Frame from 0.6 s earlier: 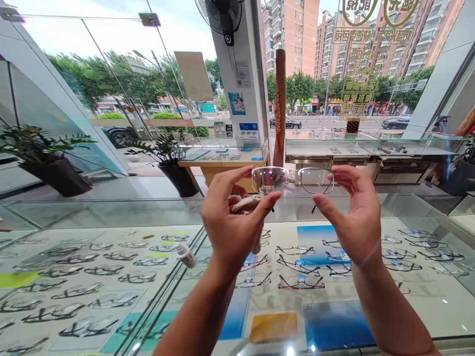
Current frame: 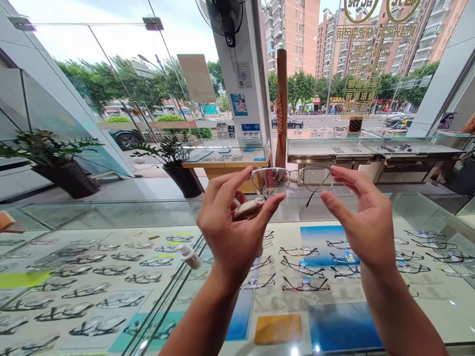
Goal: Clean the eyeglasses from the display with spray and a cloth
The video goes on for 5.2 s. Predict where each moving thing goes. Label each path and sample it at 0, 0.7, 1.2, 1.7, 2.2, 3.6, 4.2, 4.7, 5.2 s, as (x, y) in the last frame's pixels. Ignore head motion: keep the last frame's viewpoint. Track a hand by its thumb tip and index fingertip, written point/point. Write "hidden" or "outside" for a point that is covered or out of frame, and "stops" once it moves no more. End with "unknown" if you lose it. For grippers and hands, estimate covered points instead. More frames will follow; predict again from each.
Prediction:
silver metal-rimmed eyeglasses: (292, 180) (289, 182) (290, 183) (303, 182) (305, 181) (305, 184) (301, 181) (293, 182) (291, 183)
beige cleaning cloth: (249, 210) (250, 210) (245, 213) (253, 208) (256, 210) (258, 220) (260, 215) (250, 209) (250, 211)
left hand: (283, 193)/(255, 167) (282, 193)/(254, 162) (280, 194)/(249, 164) (288, 194)/(266, 172) (288, 193)/(269, 174) (288, 198)/(269, 175) (286, 191)/(261, 170) (284, 193)/(254, 168) (286, 194)/(254, 166)
right hand: (320, 190)/(329, 169) (311, 194)/(318, 173) (312, 200)/(322, 167) (326, 195)/(350, 159) (329, 191)/(350, 159) (321, 197)/(340, 170) (316, 193)/(331, 166) (311, 191)/(316, 167) (310, 191)/(316, 166)

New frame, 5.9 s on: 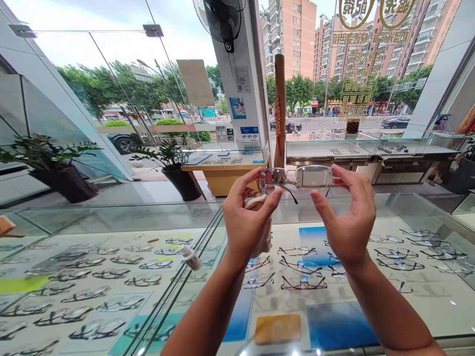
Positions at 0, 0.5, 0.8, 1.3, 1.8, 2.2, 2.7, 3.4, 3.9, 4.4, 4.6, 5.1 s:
silver metal-rimmed eyeglasses: (295, 178) (294, 180) (289, 176) (290, 178) (290, 179) (291, 179) (292, 182) (292, 188) (295, 185) (305, 193) (290, 191) (305, 230)
beige cleaning cloth: (260, 216) (260, 214) (251, 207) (253, 208) (255, 207) (256, 207) (258, 210) (265, 224) (273, 233) (276, 273) (272, 282) outside
left hand: (281, 189)/(263, 170) (282, 188)/(257, 163) (280, 190)/(245, 164) (280, 191)/(249, 165) (283, 192)/(252, 164) (284, 192)/(253, 164) (285, 192)/(255, 163) (287, 197)/(255, 169) (277, 189)/(266, 172) (295, 191)/(300, 205) (294, 200)/(300, 218) (243, 271)/(237, 276)
right hand: (312, 190)/(327, 166) (310, 197)/(327, 165) (317, 185)/(321, 163) (324, 176)/(322, 167) (326, 175)/(323, 172) (327, 176)/(324, 175) (328, 178)/(325, 176) (329, 177)/(328, 179) (329, 183)/(324, 180) (304, 207)/(302, 204) (303, 208)/(301, 209) (298, 225)/(296, 227)

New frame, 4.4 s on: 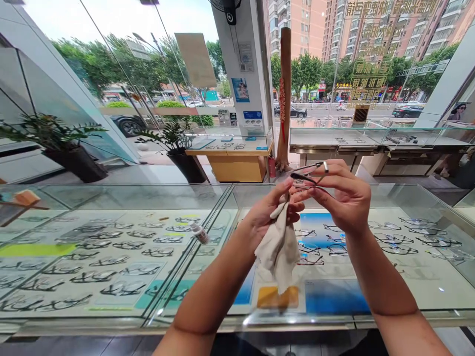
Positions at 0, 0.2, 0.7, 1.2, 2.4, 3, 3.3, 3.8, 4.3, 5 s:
silver metal-rimmed eyeglasses: (308, 176) (293, 173) (306, 215) (303, 218) hidden hidden hidden hidden hidden hidden
thin dark-framed eyeglasses: (261, 256) (261, 256) (261, 256) (261, 251) (286, 208) (297, 216) (300, 218) (299, 216) (295, 212) (300, 216)
beige cleaning cloth: (278, 247) (274, 255) (192, 314) hidden (277, 238) (280, 246) (281, 248) (277, 242) stops
left hand: (298, 174)/(302, 188) (297, 183)/(302, 201) (248, 246)/(242, 251) (258, 249)/(258, 245) (286, 207)/(279, 212) (298, 218)/(292, 222) (300, 220)/(295, 225) (292, 214)/(289, 218) (288, 209)/(285, 213) (293, 213)/(290, 217)
right hand: (307, 189)/(304, 185) (306, 190)/(304, 190) (300, 210)/(298, 212) (301, 217)/(300, 218) (303, 217)/(303, 219) (300, 219)/(299, 220) (302, 223)/(304, 224) (309, 213)/(310, 215) (312, 213)/(310, 216) (305, 217)/(305, 222)

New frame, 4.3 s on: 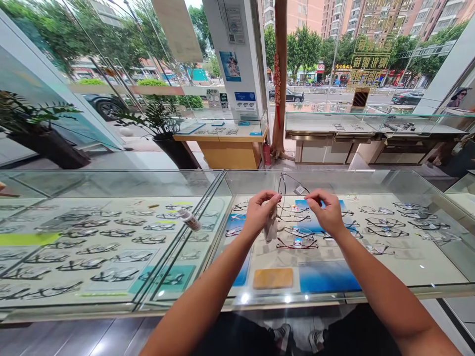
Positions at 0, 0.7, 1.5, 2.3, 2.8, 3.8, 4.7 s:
thin dark-framed eyeglasses: (289, 198) (295, 202) (296, 205) (296, 205) (294, 204) (288, 198) (295, 205)
left hand: (282, 195)/(279, 200) (287, 199)/(284, 204) (288, 201)/(285, 205) (289, 202)/(286, 206) (289, 202)/(285, 207) (281, 196)/(280, 200) (288, 202)/(287, 204)
right hand: (307, 199)/(304, 202) (300, 204)/(300, 208) (293, 211)/(299, 212) (288, 211)/(296, 211) (293, 210)/(292, 211) (299, 209)/(295, 211) (285, 211)/(286, 206)

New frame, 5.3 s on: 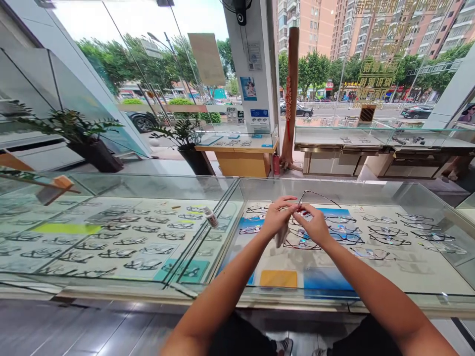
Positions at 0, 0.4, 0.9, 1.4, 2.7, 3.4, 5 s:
thin dark-framed eyeglasses: (306, 212) (311, 205) (311, 202) (311, 203) (309, 204) (301, 210) (310, 199)
beige cleaning cloth: (281, 233) (256, 250) (225, 251) stops
small white spray bottle: (211, 217) (211, 217) (211, 217) (211, 216) (280, 203) (284, 206) hidden
left hand: (298, 204)/(298, 208) (262, 208)/(263, 208) (215, 223)/(208, 220) (226, 211)/(215, 208) (273, 190)/(281, 207) (291, 201)/(286, 208) unknown
right hand: (293, 212)/(291, 209) (299, 206)/(296, 208) (301, 202)/(297, 206) (301, 202)/(297, 207) (301, 204)/(295, 211) (295, 214)/(289, 225) (306, 200)/(300, 207)

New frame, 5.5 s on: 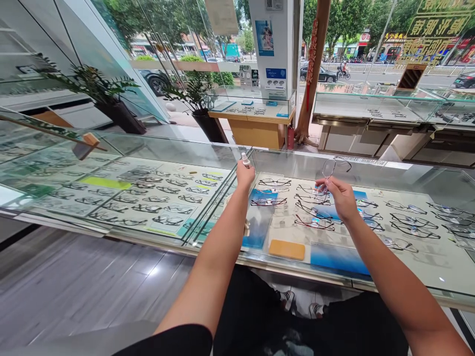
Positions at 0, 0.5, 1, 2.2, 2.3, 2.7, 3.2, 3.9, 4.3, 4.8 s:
thin dark-framed eyeglasses: (329, 178) (330, 177) (330, 176) (326, 179) (324, 179) (318, 183) (316, 185) (328, 182) (331, 185) (331, 176)
beige cleaning cloth: (246, 228) (246, 228) (246, 228) (231, 188) (240, 185) (284, 199) (297, 203) (313, 207) (307, 207) (315, 203)
left hand: (253, 160)/(250, 162) (238, 155)/(225, 151) (217, 174)/(219, 183) (222, 161)/(222, 169) (230, 154)/(227, 162) (283, 156)/(277, 165) (301, 165)/(292, 172) (316, 210)/(312, 217) (318, 187)/(316, 189) (320, 192)/(323, 194)
right hand: (323, 179)/(314, 185) (324, 177)/(315, 183) (323, 177)/(316, 182) (319, 178)/(312, 183) (319, 179)/(311, 183) (321, 184)/(309, 189) (311, 187)/(300, 191) (321, 189)/(312, 192) (327, 188)/(312, 189) (326, 181)/(314, 185)

